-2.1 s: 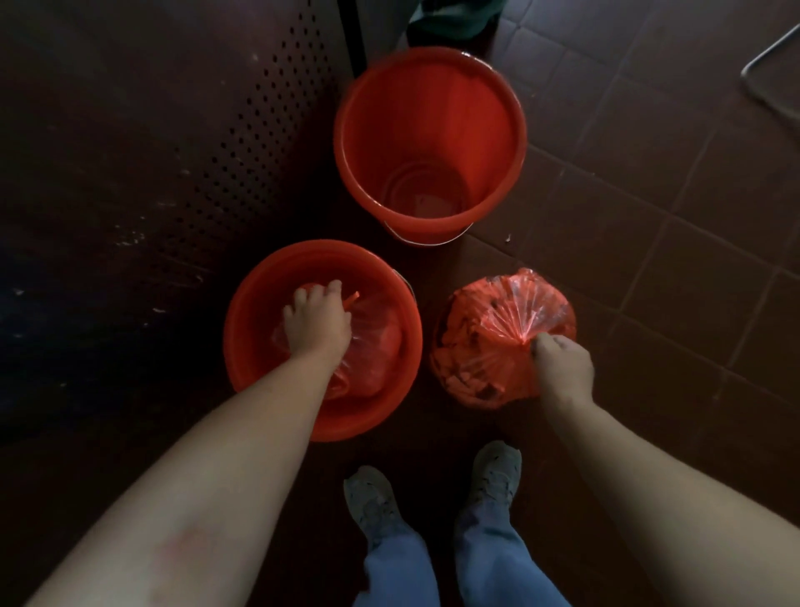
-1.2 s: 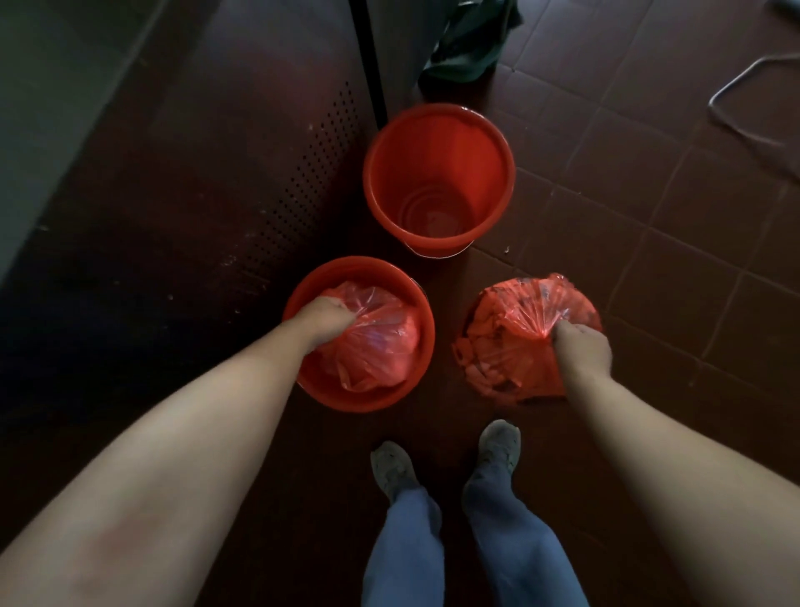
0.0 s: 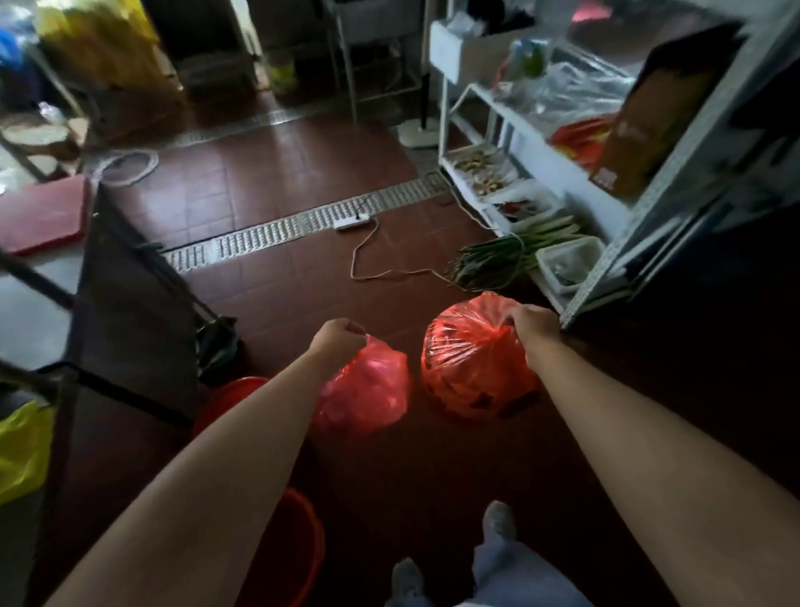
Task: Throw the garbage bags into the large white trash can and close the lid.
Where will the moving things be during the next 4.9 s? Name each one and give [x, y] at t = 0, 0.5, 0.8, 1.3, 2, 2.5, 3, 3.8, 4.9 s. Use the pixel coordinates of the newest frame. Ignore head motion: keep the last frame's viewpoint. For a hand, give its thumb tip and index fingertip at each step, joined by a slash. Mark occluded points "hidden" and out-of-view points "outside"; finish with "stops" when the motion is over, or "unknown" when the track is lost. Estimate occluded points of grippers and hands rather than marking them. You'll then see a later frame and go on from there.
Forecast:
pinkish-red garbage bag: [365, 388] [577, 345] [733, 336] outside outside outside outside outside outside
orange-red garbage bag with dark scraps: [479, 357] [721, 403] outside outside outside outside outside outside outside
left hand: [365, 348]/[366, 343] [606, 283]/[603, 280] [745, 271]/[744, 269] outside outside outside outside outside outside
right hand: [503, 317]/[501, 320] [760, 317]/[758, 325] outside outside outside outside outside outside outside

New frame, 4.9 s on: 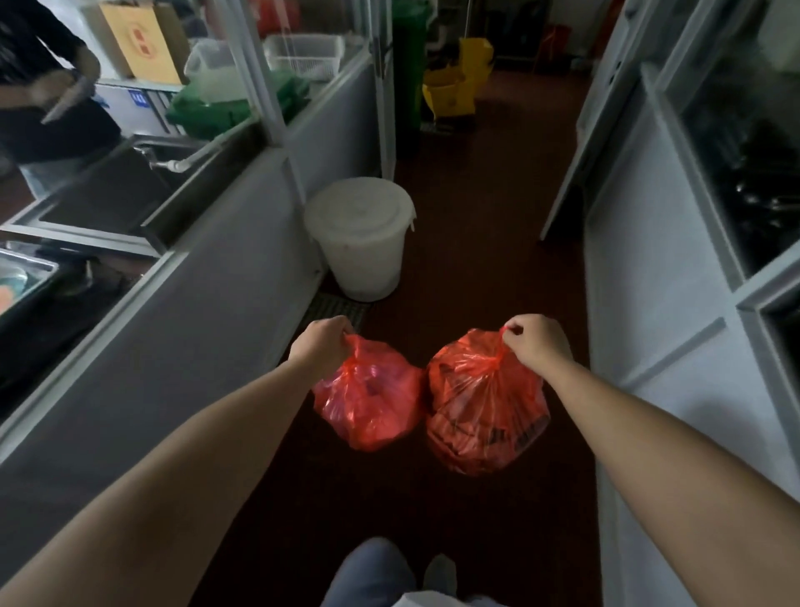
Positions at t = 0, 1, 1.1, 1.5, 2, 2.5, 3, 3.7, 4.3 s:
pinkish-red garbage bag: [369, 394] [400, 255] [407, 241] [424, 224] [430, 215] [435, 214] [433, 247] [427, 275] [427, 278]
orange-red garbage bag with dark scraps: [485, 402] [468, 227] [473, 210] [470, 176] [457, 169] [451, 177] [442, 214] [440, 245] [439, 245]
left hand: [349, 340]/[354, 334] [391, 213]/[394, 213] [396, 203]/[398, 204] [406, 179]/[405, 179] [418, 187]/[418, 187] [429, 193]/[426, 194] [431, 235]/[431, 232] [432, 262]/[422, 265] [419, 225]/[416, 227]
right hand: [504, 330]/[503, 330] [480, 177]/[481, 181] [476, 163]/[477, 167] [468, 139]/[469, 143] [459, 138]/[461, 140] [452, 153]/[454, 154] [449, 195]/[450, 197] [447, 230]/[446, 229] [433, 199]/[430, 198]

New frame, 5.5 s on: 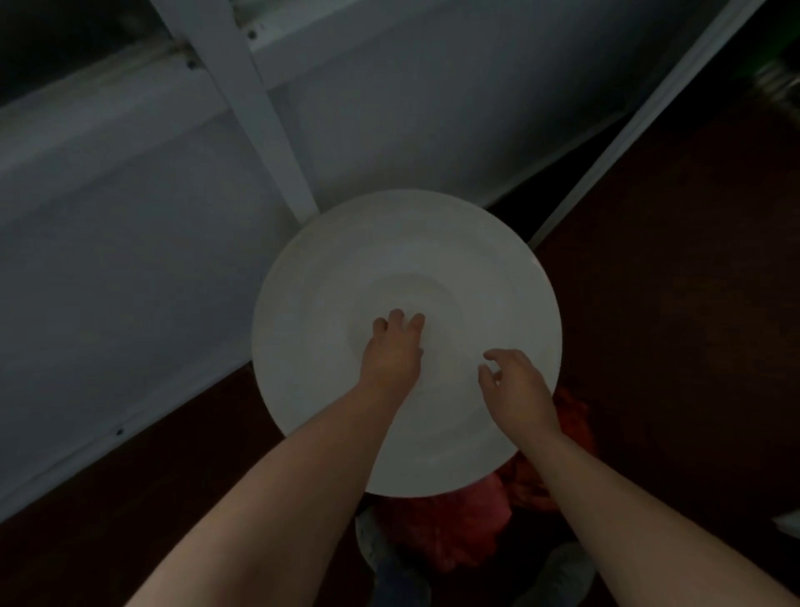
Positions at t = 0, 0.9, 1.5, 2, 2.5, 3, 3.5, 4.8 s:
pinkish-red garbage bag: [448, 523] [448, 523] [448, 523] [448, 523] [448, 523] [437, 514] [422, 558] [384, 460]
round white trash can lid: [406, 340] [341, 505] outside outside outside outside outside outside
left hand: [414, 347]/[417, 316] [343, 513]/[339, 474] outside outside outside outside outside outside
right hand: [484, 365]/[487, 353] [529, 436]/[517, 416] [506, 579]/[501, 566] [468, 567]/[466, 519] [431, 544]/[434, 505] [427, 519]/[428, 511] [432, 586]/[426, 593] [277, 568]/[290, 549]

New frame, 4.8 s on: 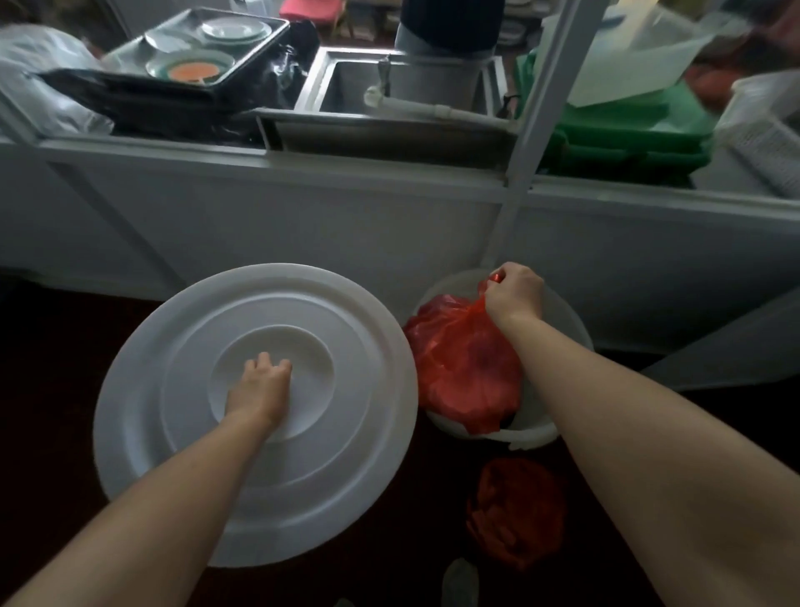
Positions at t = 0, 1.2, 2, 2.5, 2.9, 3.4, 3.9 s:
pinkish-red garbage bag: [462, 363] [484, 386] stops
round white trash can lid: [260, 405] [352, 410] [330, 525] [379, 549] [398, 535] [399, 525] [396, 526]
left hand: [276, 382]/[283, 372] [366, 395]/[370, 381] [348, 513]/[353, 494] [397, 541]/[397, 524] [409, 534]/[409, 518] [405, 537]/[412, 520] [405, 527]/[409, 513]
right hand: [496, 278]/[494, 282] [556, 366]/[549, 365] [563, 525]/[556, 519] [553, 530]/[566, 515] [523, 499]/[533, 491] [552, 487]/[565, 463] [549, 492]/[550, 476]

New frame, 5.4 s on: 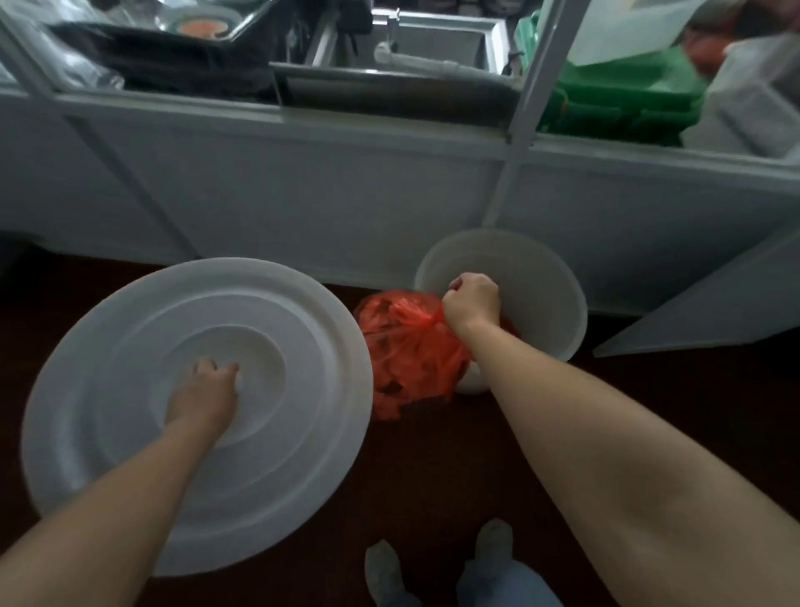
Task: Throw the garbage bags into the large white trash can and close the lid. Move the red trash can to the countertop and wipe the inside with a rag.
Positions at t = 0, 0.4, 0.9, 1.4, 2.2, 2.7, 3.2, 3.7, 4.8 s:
orange-red garbage bag with dark scraps: [410, 352] [491, 283] [540, 284] hidden hidden hidden hidden hidden hidden
round white trash can lid: [202, 407] [311, 326] [405, 296] [475, 282] [493, 295] [495, 297] [502, 294] [502, 294] hidden
left hand: [230, 386]/[235, 365] [330, 312]/[335, 297] [421, 284]/[421, 272] [484, 274]/[485, 265] [498, 291]/[501, 285] [499, 294]/[504, 289] [506, 285]/[500, 274] [432, 266]/[422, 266] outside
right hand: [457, 291]/[453, 288] [525, 234]/[515, 233] [573, 249]/[563, 248] [594, 272]/[584, 277] [563, 305]/[557, 312] [559, 308]/[554, 316] [559, 293]/[559, 297] [472, 263]/[470, 271] outside

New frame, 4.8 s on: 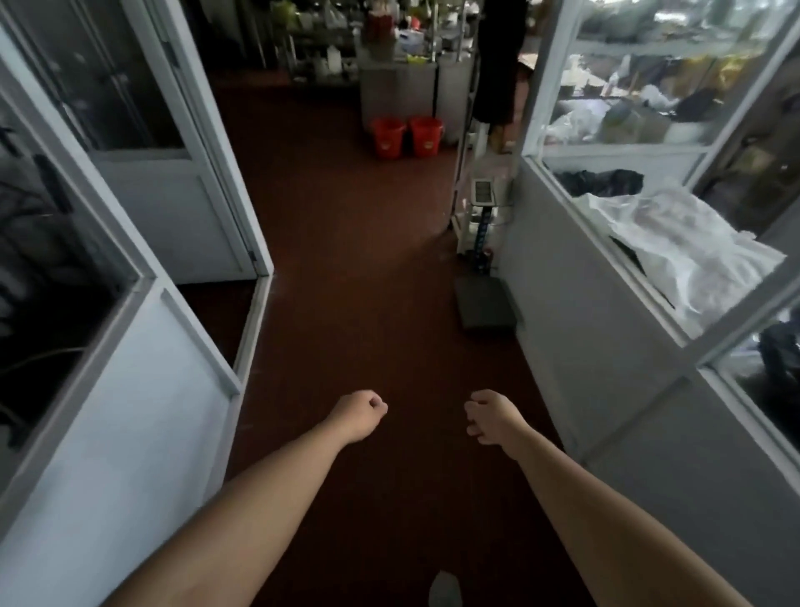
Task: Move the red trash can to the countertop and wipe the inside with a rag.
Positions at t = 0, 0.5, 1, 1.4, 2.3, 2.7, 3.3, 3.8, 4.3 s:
left hand: [386, 406]/[384, 412] [351, 275]/[351, 283] [341, 196]/[342, 204] [350, 146]/[351, 152] [348, 92]/[349, 96] [345, 75]/[346, 79] [341, 60]/[341, 63] [357, 54]/[357, 57] [369, 61]/[369, 64]
right hand: [469, 408]/[467, 401] [419, 275]/[418, 278] [394, 194]/[392, 196] [393, 149]/[392, 149] [381, 96]/[379, 97] [379, 80]/[378, 80] unknown

